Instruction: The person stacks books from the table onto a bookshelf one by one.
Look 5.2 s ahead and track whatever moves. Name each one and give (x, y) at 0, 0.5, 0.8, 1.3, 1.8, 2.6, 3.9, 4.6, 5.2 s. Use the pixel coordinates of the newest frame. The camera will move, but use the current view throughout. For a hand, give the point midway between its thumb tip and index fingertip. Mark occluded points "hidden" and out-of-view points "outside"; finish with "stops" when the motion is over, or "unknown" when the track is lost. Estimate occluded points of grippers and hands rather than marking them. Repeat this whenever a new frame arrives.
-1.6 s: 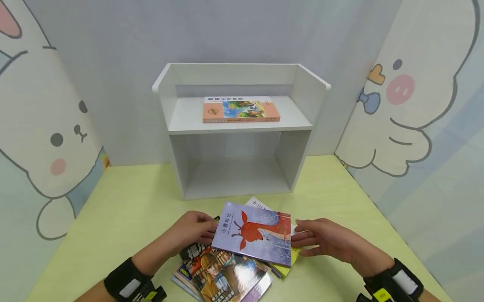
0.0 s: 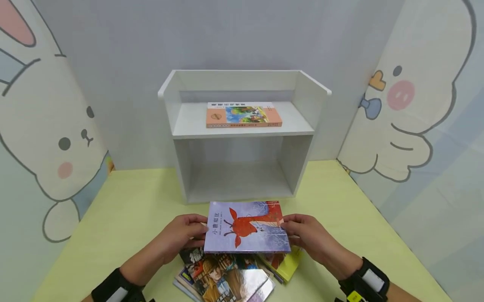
blue book with red deer: (247, 226) (241, 193) (242, 177) (245, 169) (243, 177) (243, 183) (246, 190) stops
dark detective book: (221, 272) (221, 272) (221, 272) (221, 272) (221, 272) (221, 272) (221, 272) (224, 269) (224, 247)
left hand: (214, 224) (214, 191) (217, 178) (219, 171) (223, 178) (227, 180) (191, 220) (205, 241) (205, 223)
right hand: (284, 221) (275, 189) (272, 172) (270, 165) (270, 172) (263, 177) (317, 225) (266, 266) (266, 248)

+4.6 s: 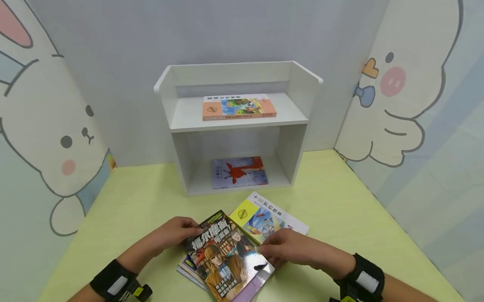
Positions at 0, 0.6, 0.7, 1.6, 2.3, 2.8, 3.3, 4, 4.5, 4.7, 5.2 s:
dark detective book: (224, 254) (223, 234) (222, 227) (236, 196) (241, 165) (241, 167) (239, 171) stops
left hand: (206, 231) (205, 213) (205, 208) (214, 193) (220, 168) (216, 173) (217, 180) (219, 181) (219, 182) (215, 194) (188, 209)
right hand: (265, 252) (264, 235) (267, 225) (272, 184) (267, 152) (266, 154) (263, 162) (258, 166) (268, 173) (281, 184) (313, 213)

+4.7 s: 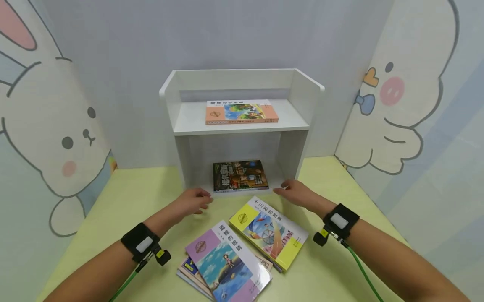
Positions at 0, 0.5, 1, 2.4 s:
yellow and white book: (268, 232) (268, 232) (268, 232) (272, 213)
left hand: (216, 198) (189, 212) (219, 212) (247, 201)
right hand: (282, 189) (313, 218) (310, 231) (308, 206)

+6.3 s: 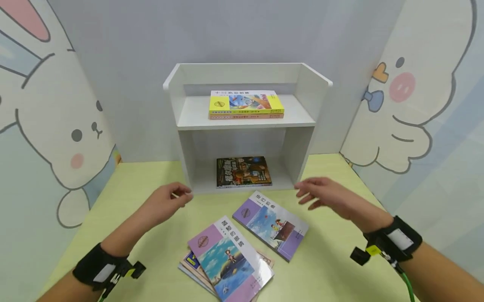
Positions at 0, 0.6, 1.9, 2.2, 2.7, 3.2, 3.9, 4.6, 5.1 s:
pink and white book with sea picture: (230, 261) (230, 261) (239, 219) (241, 192) (244, 158) (244, 159) (243, 169) stops
left hand: (197, 194) (201, 226) (212, 219) (215, 195) (223, 163) (224, 164) (225, 177) (224, 176) (209, 202)
right hand: (299, 186) (281, 247) (276, 217) (278, 188) (274, 151) (271, 155) (269, 162) (271, 166) (301, 195)

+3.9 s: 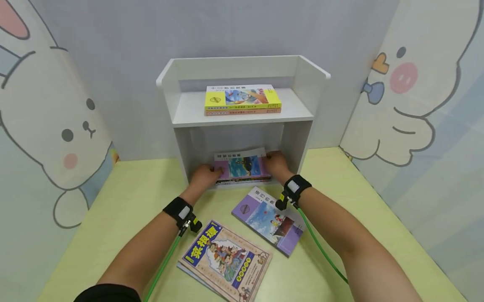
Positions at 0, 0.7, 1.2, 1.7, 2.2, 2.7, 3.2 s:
purple and white book: (268, 220) (268, 220) (268, 220) (268, 220) (266, 216) (273, 216) (272, 207)
left hand: (223, 174) (223, 173) (207, 199) (215, 201) (241, 200) (243, 205) (231, 193)
right hand: (268, 158) (270, 162) (301, 191) (316, 213) (301, 214) (305, 205) (304, 186)

